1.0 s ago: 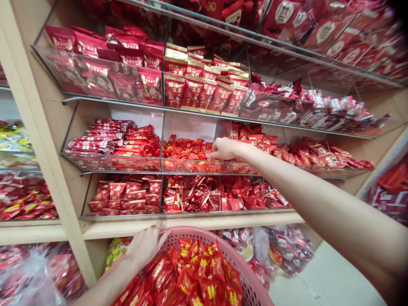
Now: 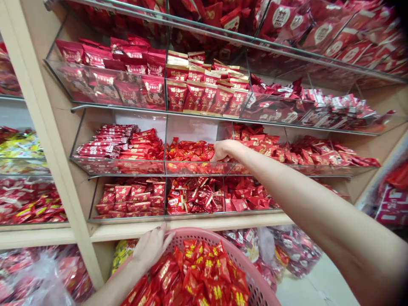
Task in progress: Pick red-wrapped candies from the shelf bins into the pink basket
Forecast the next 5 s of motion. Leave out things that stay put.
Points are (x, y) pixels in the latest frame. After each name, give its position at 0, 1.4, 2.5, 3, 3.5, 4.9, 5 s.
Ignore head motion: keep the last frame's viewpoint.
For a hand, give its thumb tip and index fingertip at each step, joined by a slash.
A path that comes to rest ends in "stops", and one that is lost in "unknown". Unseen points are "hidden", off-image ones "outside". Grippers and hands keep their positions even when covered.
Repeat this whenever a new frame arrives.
pink perforated basket: (196, 279) outside outside outside (196, 282) (194, 267) (195, 269)
red candy with yellow print: (214, 160) (221, 229) (237, 294) (233, 299) hidden hidden hidden
right hand: (208, 168)/(218, 163) (225, 228)/(218, 227) (239, 302)/(239, 284) outside/(236, 295) (233, 267)/(241, 270) (221, 144)/(225, 147) (220, 143)/(225, 146)

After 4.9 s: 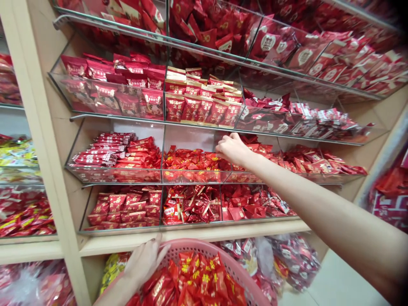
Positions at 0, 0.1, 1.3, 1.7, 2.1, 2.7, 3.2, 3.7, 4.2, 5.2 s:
pink perforated basket: (191, 282) (192, 284) outside outside outside outside outside (190, 297) (187, 284) (187, 286)
red candy with yellow print: (218, 153) (218, 154) (200, 275) (205, 253) (236, 292) hidden hidden hidden hidden hidden
right hand: (218, 152)/(221, 155) (217, 151)/(221, 154) (208, 278)/(212, 291) (211, 245)/(210, 247) (237, 278)/(237, 276) (245, 305)/outside (234, 288)/(236, 297) (204, 161)/(201, 156) (195, 172)/(196, 168) (205, 150)/(206, 153)

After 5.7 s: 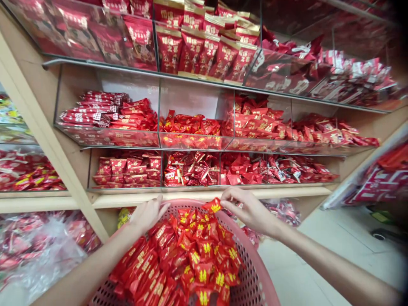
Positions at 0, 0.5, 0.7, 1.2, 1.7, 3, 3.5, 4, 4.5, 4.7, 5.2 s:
pink perforated basket: (182, 265) (181, 271) (182, 271) (181, 270) (182, 269) (187, 237) (187, 233) (186, 233) (178, 241) stops
red candy with yellow print: (214, 206) (221, 227) (218, 225) (200, 208) (200, 215) hidden hidden hidden hidden hidden hidden
red candy with yellow print: hidden hidden hidden hidden hidden hidden hidden (214, 117) (183, 195) (185, 200) (187, 208)
left hand: (169, 204)/(161, 203) (169, 205)/(162, 203) (169, 205)/(162, 203) (169, 205)/(162, 203) (169, 205)/(162, 203) (167, 205)/(162, 202) (167, 204)/(163, 203) (166, 204)/(162, 203) (165, 203)/(163, 204) (169, 196)/(170, 199) (181, 203)/(183, 205)
right hand: (224, 201)/(224, 206) (224, 219)/(228, 224) (221, 216)/(223, 221) (203, 200)/(204, 205) (201, 206)/(202, 211) (209, 121)/(206, 123) (212, 121)/(212, 124) (216, 113)/(217, 116) (189, 198)/(191, 204) (192, 202)/(195, 208) (193, 208)/(195, 213)

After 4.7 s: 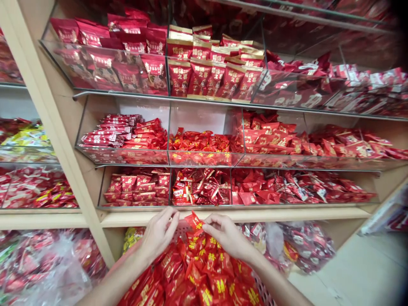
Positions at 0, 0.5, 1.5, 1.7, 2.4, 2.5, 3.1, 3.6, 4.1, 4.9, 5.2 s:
red candy with yellow print: (194, 222) (197, 232) (204, 228) (205, 227) (204, 229) (204, 229) (204, 227) (203, 228) (203, 228) (204, 234) (207, 229)
left hand: (178, 216)/(179, 220) (190, 226)/(193, 228) (193, 225)/(190, 234) (195, 228)/(194, 231) (194, 228)/(192, 237) (194, 228)/(192, 237) (196, 230)/(193, 240) (198, 233)/(196, 240) (198, 230)/(194, 242) (198, 238)/(195, 253) (200, 233)/(196, 247)
right hand: (203, 225)/(206, 233) (204, 231)/(206, 238) (211, 217)/(211, 224) (212, 215)/(212, 223) (210, 218)/(210, 225) (210, 218)/(211, 228) (210, 220)/(209, 230) (209, 220)/(213, 233) (211, 219)/(214, 232) (211, 220)/(210, 228) (215, 215)/(214, 223)

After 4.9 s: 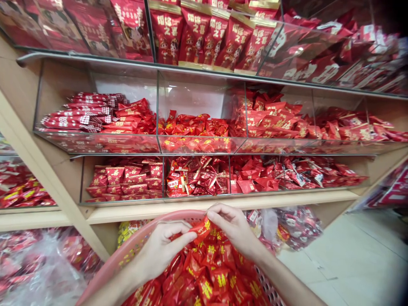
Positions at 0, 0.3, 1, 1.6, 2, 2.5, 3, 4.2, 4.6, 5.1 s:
pink perforated basket: (182, 272) (182, 272) (197, 300) (196, 298) (197, 299) (193, 289) (195, 263) (195, 253) (198, 252) (197, 262)
red candy with yellow print: (202, 229) (206, 223) (212, 250) hidden hidden hidden hidden hidden hidden hidden
red candy with yellow print: hidden hidden hidden hidden hidden hidden hidden (216, 129) (228, 123) (225, 184)
left hand: (196, 234)/(193, 250) (198, 228)/(194, 242) (209, 263)/(204, 272) (211, 294)/(207, 302) (217, 292)/(213, 296) (173, 210)/(167, 214) (167, 217)/(161, 223) stops
right hand: (209, 213)/(208, 221) (214, 207)/(213, 215) (217, 200)/(213, 202) (216, 203)/(214, 205) (216, 205)/(213, 206) (214, 207)/(211, 209) (210, 202)/(206, 203) (219, 134)/(220, 135) (238, 127)/(232, 128) (255, 202)/(235, 194)

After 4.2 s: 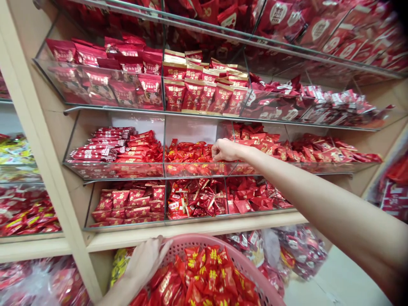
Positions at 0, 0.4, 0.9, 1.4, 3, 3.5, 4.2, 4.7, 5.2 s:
pink perforated basket: (198, 281) (200, 279) (200, 291) outside (194, 296) (196, 278) (196, 274) (198, 280) outside
red candy with yellow print: (213, 156) (221, 154) (222, 205) (246, 275) hidden hidden hidden hidden hidden
red candy with yellow print: hidden hidden hidden hidden hidden hidden (208, 148) (224, 173) (244, 229)
right hand: (215, 160)/(216, 160) (230, 157)/(225, 157) (248, 220)/(231, 213) (261, 287)/(252, 287) unknown

